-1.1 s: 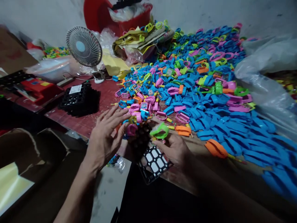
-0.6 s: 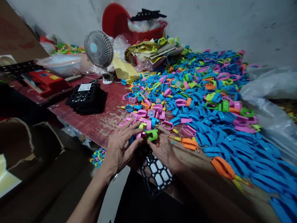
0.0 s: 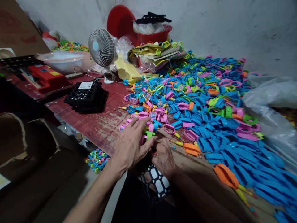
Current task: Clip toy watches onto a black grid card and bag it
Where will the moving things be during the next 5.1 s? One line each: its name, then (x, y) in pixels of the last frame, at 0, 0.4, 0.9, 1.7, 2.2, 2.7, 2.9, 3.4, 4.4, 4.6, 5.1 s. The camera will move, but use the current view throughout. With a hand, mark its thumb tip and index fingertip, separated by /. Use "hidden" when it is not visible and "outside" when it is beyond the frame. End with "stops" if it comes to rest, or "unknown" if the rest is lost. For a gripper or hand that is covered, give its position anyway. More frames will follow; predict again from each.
green toy watch: (150, 134) (162, 138) stops
blue toy watch: hidden hidden hidden hidden hidden hidden (171, 103) (222, 182) (165, 143) (165, 141) (167, 139)
black grid card: (152, 173) (158, 169) (159, 168) (169, 166) (169, 166) (169, 166) (169, 166) (169, 166) (169, 179) (169, 180) (166, 181)
left hand: (154, 137)/(150, 118) (153, 136)/(150, 118) (153, 135)/(148, 117) (165, 150)/(158, 119) (129, 112)/(131, 104) (143, 105)/(148, 90) (160, 112)/(155, 114) (220, 206)/outside (164, 148)/(163, 121) (167, 149)/(164, 122) (173, 144)/(169, 123)
right hand: (152, 147)/(146, 146) (169, 153)/(166, 153) (184, 155)/(179, 151) (164, 119)/(160, 121) (139, 109)/(140, 109) (159, 96)/(173, 103) (198, 92)/(188, 112) (210, 194)/(198, 194) (170, 152)/(164, 148) (169, 152)/(163, 144) (166, 154)/(163, 151)

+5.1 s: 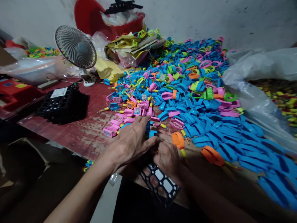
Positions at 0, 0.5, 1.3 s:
blue toy watch: (153, 133) (149, 133) (146, 138)
black grid card: (155, 175) (156, 172) (160, 166)
right hand: (154, 148)/(151, 146) (159, 148)/(152, 145) (148, 135)/(141, 133)

